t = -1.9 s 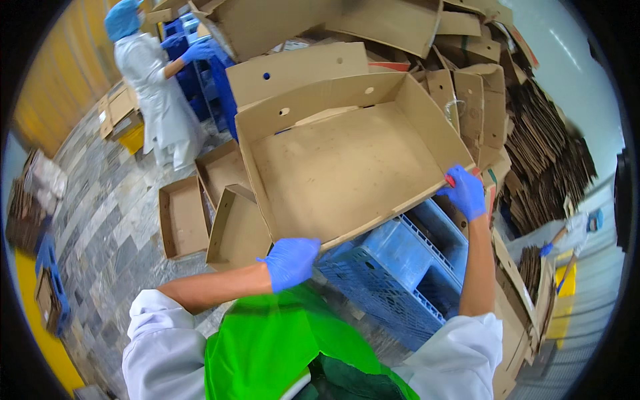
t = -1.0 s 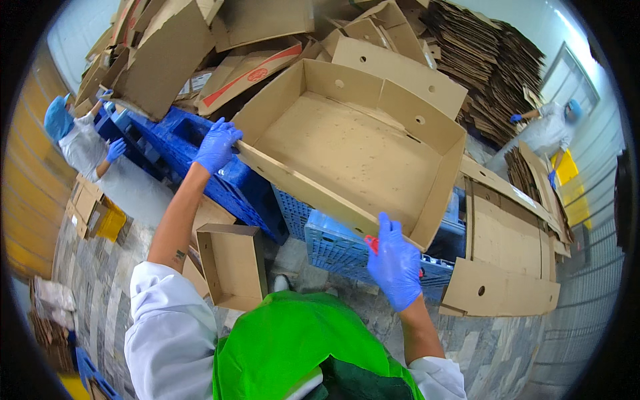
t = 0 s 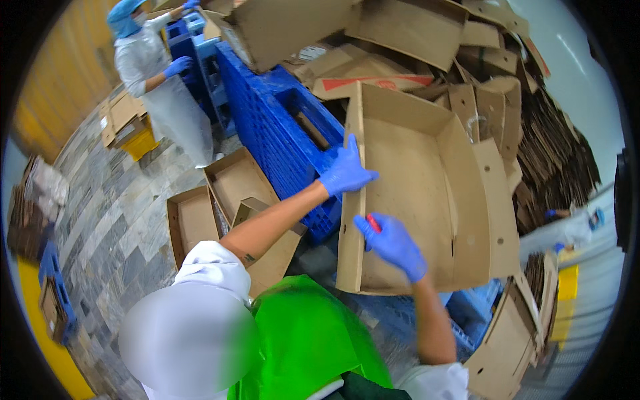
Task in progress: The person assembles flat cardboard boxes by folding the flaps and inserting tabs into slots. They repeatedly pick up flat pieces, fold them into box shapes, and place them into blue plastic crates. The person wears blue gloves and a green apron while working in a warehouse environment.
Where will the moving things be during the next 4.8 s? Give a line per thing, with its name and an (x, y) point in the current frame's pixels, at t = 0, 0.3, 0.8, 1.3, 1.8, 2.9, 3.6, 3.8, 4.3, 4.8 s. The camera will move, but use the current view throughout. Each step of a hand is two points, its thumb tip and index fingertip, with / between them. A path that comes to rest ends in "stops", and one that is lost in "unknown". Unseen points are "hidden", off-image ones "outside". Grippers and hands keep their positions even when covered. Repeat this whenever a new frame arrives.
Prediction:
brown cardboard box with white label: (410, 195) (407, 208) (408, 204) (406, 209) (398, 215) (397, 209) (415, 208) (388, 209) (389, 206) (402, 191)
red utility knife: (374, 223) (408, 196) (398, 189) (395, 192) (392, 188) (384, 185) (397, 184) (367, 158) (376, 163) (378, 214)
left hand: (376, 175)/(348, 138) (369, 175)/(350, 140) (364, 176)/(345, 142) (382, 162)/(380, 141) (349, 138)/(348, 132) (350, 134)/(347, 130) (362, 97)/(351, 97) (279, 83)/(296, 84) (282, 131)/(280, 103) (332, 192)/(332, 167)
right hand: (358, 224)/(373, 236) (399, 195)/(411, 199) (372, 164)/(379, 162) (369, 166)/(377, 163) (369, 163)/(377, 160) (369, 155)/(373, 154) (371, 157)/(378, 154) (366, 160)/(375, 154) (361, 174)/(378, 158) (369, 224)/(374, 224)

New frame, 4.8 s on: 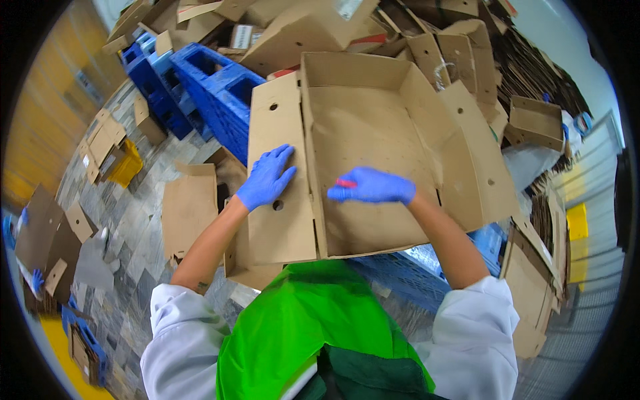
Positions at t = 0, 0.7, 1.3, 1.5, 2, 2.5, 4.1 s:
brown cardboard box with white label: (370, 155) (387, 178) (384, 186) (382, 180) (359, 179) (385, 182) (346, 157)
red utility knife: (346, 184) (456, 280) (484, 243) (490, 223) (489, 225) (479, 224) (474, 219)
left hand: (295, 171)/(292, 146) (269, 133)/(288, 125) (247, 235)/(271, 272) (238, 291)/(248, 291) (263, 216)/(251, 200) (254, 115)/(250, 114) unknown
right hand: (336, 197)/(346, 196) (440, 277)/(470, 263) (472, 237)/(476, 253) (480, 218)/(482, 233) (481, 218)/(490, 223) (476, 217)/(490, 221) (470, 214)/(479, 219)

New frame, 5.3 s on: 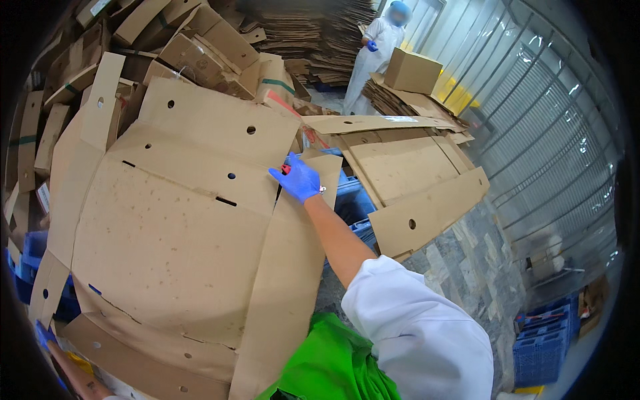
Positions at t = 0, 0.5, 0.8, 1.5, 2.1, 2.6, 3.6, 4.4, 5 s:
brown cardboard box with white label: (165, 250) (171, 249) (173, 248) (163, 250) (168, 253) (172, 247) (178, 259) (170, 276) (160, 239)
red utility knife: (287, 169) (296, 140) (294, 147) (265, 181) (259, 181) (260, 181) (272, 172) (285, 299) (217, 231)
right hand: (273, 171)/(291, 161) (278, 145)/(284, 140) (281, 156)/(282, 148) (258, 189)/(269, 180) (254, 191)/(264, 179) (254, 191)/(265, 179) (268, 187)/(276, 171) (289, 300)/(269, 298) (215, 247)/(209, 228)

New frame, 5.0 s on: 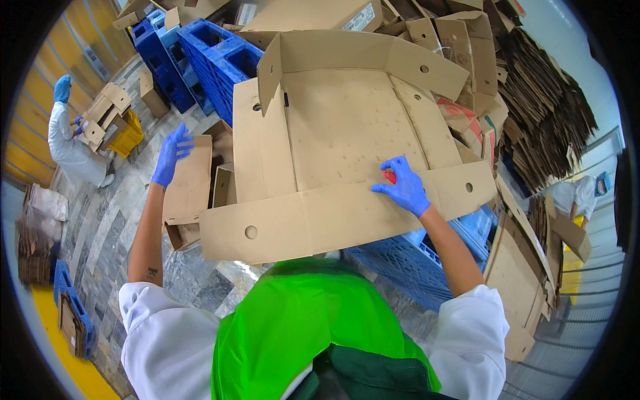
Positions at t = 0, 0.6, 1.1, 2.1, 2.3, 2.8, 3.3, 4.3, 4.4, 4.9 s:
brown cardboard box with white label: (345, 135) (344, 130) (356, 132) (353, 138) (354, 144) (348, 148) (361, 142) (529, 205) (536, 222) (519, 293)
red utility knife: (390, 177) (378, 174) (385, 179) (434, 79) (420, 98) (460, 218) (382, 226) (492, 345) (498, 350) (499, 352)
left hand: (185, 127)/(193, 131) (212, 63)/(224, 52) (207, 92)/(226, 78) (221, 101)/(231, 93) (229, 108)/(233, 104) (256, 104)/(241, 101) (300, 89)/(301, 76) (446, 16)/(451, 1) (480, 32)/(484, 19) (533, 200)/(533, 184)
right hand: (376, 184)/(386, 169) (375, 171)/(384, 170) (378, 175)/(387, 174) (422, 82)/(427, 83) (420, 100)/(424, 102) (454, 208)/(456, 223) (373, 211)/(367, 224) (500, 323)/(499, 319) (507, 330)/(505, 327) (506, 343)/(496, 347)

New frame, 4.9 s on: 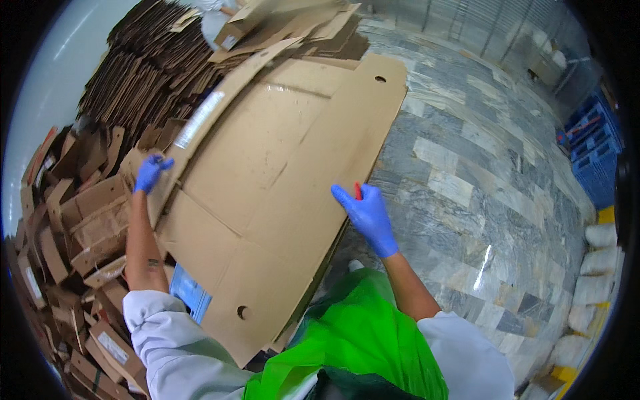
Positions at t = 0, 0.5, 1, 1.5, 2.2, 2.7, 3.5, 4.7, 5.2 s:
brown cardboard box with white label: (265, 165) (283, 156) (283, 158) (279, 164) stops
red utility knife: (358, 192) (370, 199) (376, 192) (373, 193) (392, 245) (386, 223) (384, 215) (384, 221) (373, 219)
left hand: (168, 161)/(160, 155) (200, 163)/(187, 162) (197, 168)/(187, 170) (196, 174)/(185, 176) (145, 271)/(138, 270) (241, 317)/(232, 305) (241, 300)/(238, 297) (242, 302)/(239, 299) (237, 308)/(234, 304)
right hand: (336, 190)/(349, 202) (356, 192)/(365, 206) (364, 185)/(368, 200) (362, 186)/(366, 203) (374, 219)/(372, 232) (364, 190)/(370, 202) (357, 184)/(363, 195) (355, 190)/(360, 202) (349, 198)/(354, 211)

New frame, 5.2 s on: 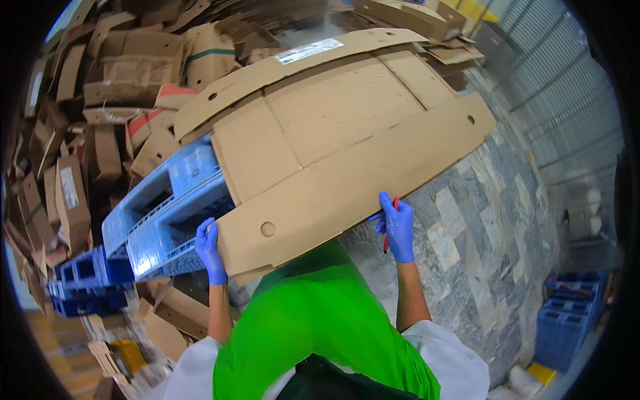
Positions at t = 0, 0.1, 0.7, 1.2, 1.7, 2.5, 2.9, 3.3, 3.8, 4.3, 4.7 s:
red utility knife: (390, 222) (391, 222) (388, 220) (386, 218) (388, 228) (370, 242) (364, 238) (372, 237) (369, 237) stops
left hand: (214, 225)/(212, 219) (212, 226)/(210, 221) (207, 225)/(207, 220) (204, 222)/(207, 217) (207, 223)/(209, 217) (216, 224)/(217, 220) (222, 229)/(222, 225) (226, 224)/(226, 220) (225, 224)/(225, 220) (222, 225)/(221, 221) (219, 225)/(220, 220)
right hand: (384, 192)/(378, 204) (382, 195)/(376, 209) (377, 198)/(373, 209) (384, 191)/(374, 201) (382, 203)/(381, 211) (369, 202)/(367, 213) (374, 203)/(369, 207) (383, 198)/(374, 207) (380, 199)/(373, 210) (376, 200)/(365, 210) (373, 202)/(362, 212)

